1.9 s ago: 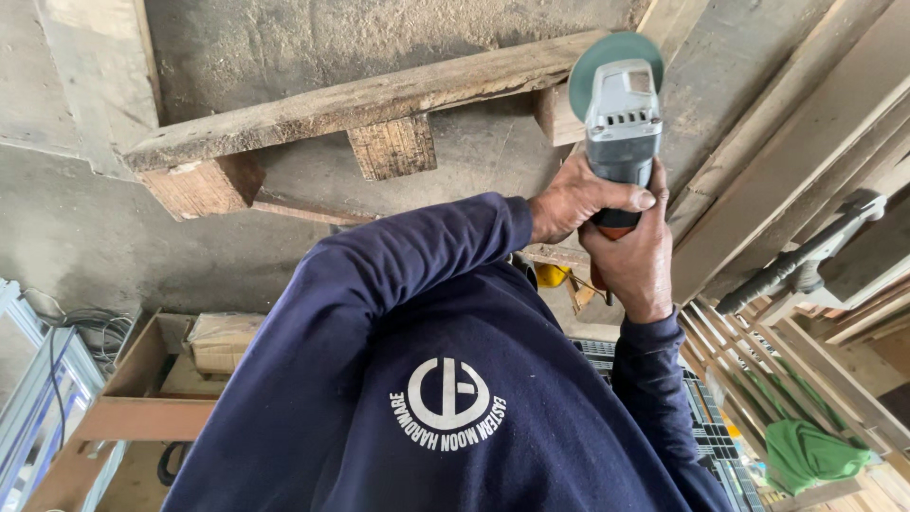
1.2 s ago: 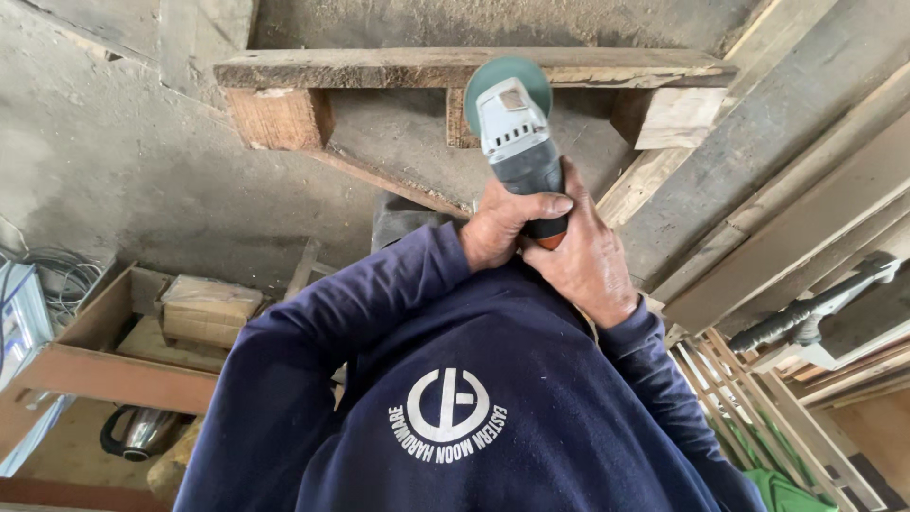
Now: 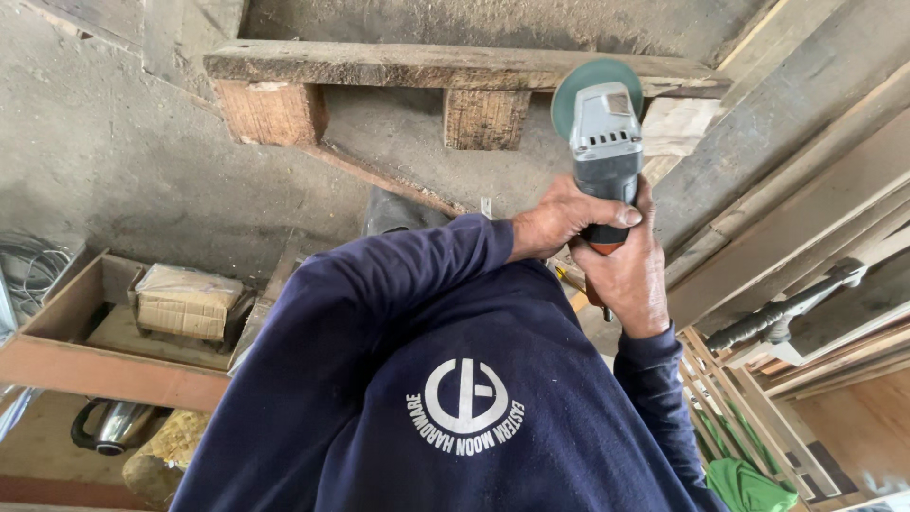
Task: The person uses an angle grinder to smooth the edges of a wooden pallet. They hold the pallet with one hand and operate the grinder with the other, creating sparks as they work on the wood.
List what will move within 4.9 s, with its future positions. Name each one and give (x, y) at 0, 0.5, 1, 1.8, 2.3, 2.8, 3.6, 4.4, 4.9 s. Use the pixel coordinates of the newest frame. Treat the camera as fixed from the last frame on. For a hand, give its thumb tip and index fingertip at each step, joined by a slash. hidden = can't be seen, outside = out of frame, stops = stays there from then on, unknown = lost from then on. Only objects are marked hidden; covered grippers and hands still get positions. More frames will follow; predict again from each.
angle grinder with green disc: (607, 149) (559, 154) (536, 156) (494, 158) (503, 157) (519, 177) (525, 197) (516, 197) (511, 170)
left hand: (632, 219)/(638, 197) (594, 219)/(597, 193) (572, 223)/(577, 196) (530, 216)/(531, 193) (534, 223)/(533, 205) (552, 238)/(552, 214) (556, 256)/(558, 234) (551, 260)/(552, 234) (543, 235)/(545, 215)
right hand: (574, 241)/(645, 172) (543, 245)/(602, 168) (523, 249)/(582, 172) (479, 255)/(532, 177) (479, 254)/(534, 184) (496, 264)/(546, 196) (509, 282)/(554, 215) (507, 287)/(553, 216) (503, 268)/(548, 197)

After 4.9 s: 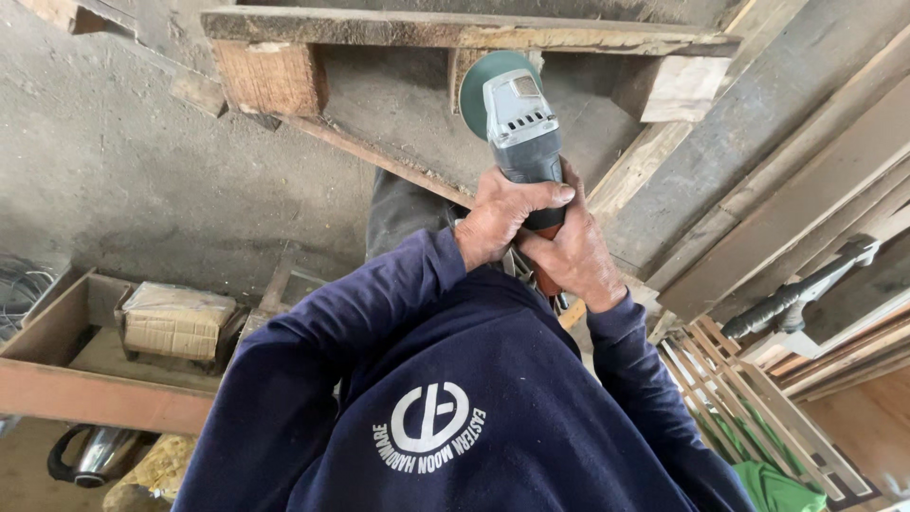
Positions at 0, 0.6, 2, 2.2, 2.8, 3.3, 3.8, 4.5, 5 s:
angle grinder with green disc: (525, 132) (510, 160) (525, 166) (538, 140) (472, 150) (547, 161) (484, 170) (481, 173) (497, 169)
left hand: (561, 197)/(561, 179) (551, 211)/(551, 188) (566, 218)/(564, 194) (574, 201)/(571, 183) (519, 201)/(511, 178) (575, 227)/(573, 204) (492, 233)/(497, 218) (485, 240)/(491, 227) (488, 236)/(494, 225)
right hand: (519, 238)/(562, 164) (509, 252)/(549, 167) (520, 257)/(561, 177) (530, 238)/(566, 167) (477, 241)/(508, 160) (525, 259)/(571, 185) (432, 247)/(500, 205) (419, 244)/(492, 207) (422, 236)/(493, 207)

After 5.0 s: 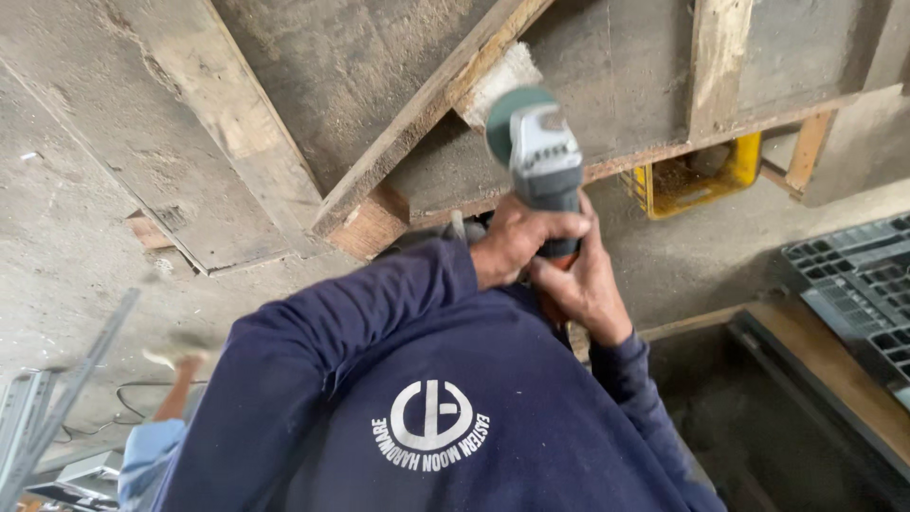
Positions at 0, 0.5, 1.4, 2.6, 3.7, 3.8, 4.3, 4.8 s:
angle grinder with green disc: (547, 164) (557, 167) (549, 162) (493, 139) (509, 141) (532, 127) (499, 129) (592, 34)
left hand: (579, 227)/(581, 212) (584, 231)/(581, 214) (579, 227)/(580, 210) (548, 191)/(546, 155) (563, 191)/(562, 153) (581, 177)/(579, 141) (559, 167)/(552, 132) (660, 90)/(657, 59)
right hand: (528, 264)/(573, 190) (532, 263)/(574, 191) (537, 264)/(578, 189) (524, 230)/(556, 132) (542, 229)/(570, 134) (546, 218)/(585, 121) (541, 211)/(554, 110) (611, 149)/(653, 36)

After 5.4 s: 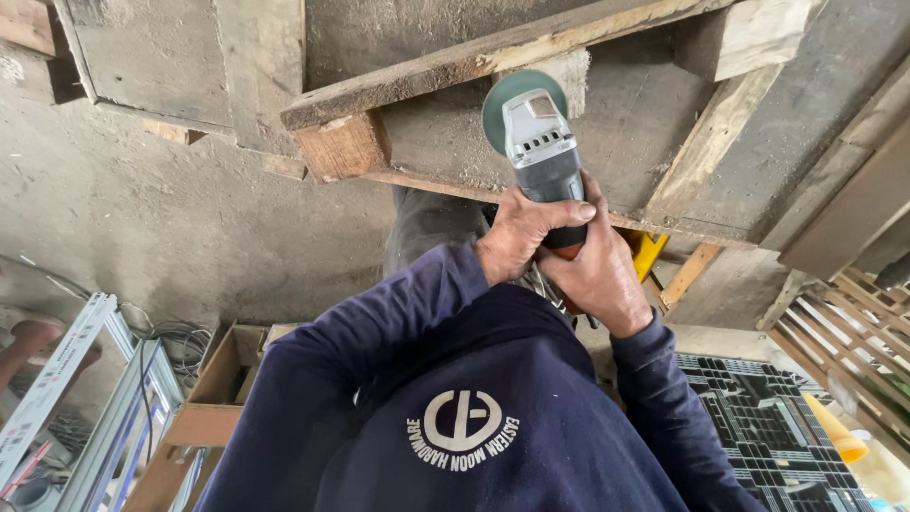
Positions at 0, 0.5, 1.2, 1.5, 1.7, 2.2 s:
angle grinder with green disc: (545, 151) (539, 172) (551, 177) (555, 176) (548, 189) (531, 186)
left hand: (585, 218)/(581, 192) (580, 230)/(578, 200) (591, 237)/(586, 208) (590, 238)/(590, 216) (589, 251)/(585, 222) (575, 243)/(574, 217)
right hand: (542, 254)/(588, 175) (531, 265)/(583, 190) (542, 269)/(593, 199) (543, 270)/(595, 200) (539, 282)/(588, 205) (537, 278)/(582, 198)

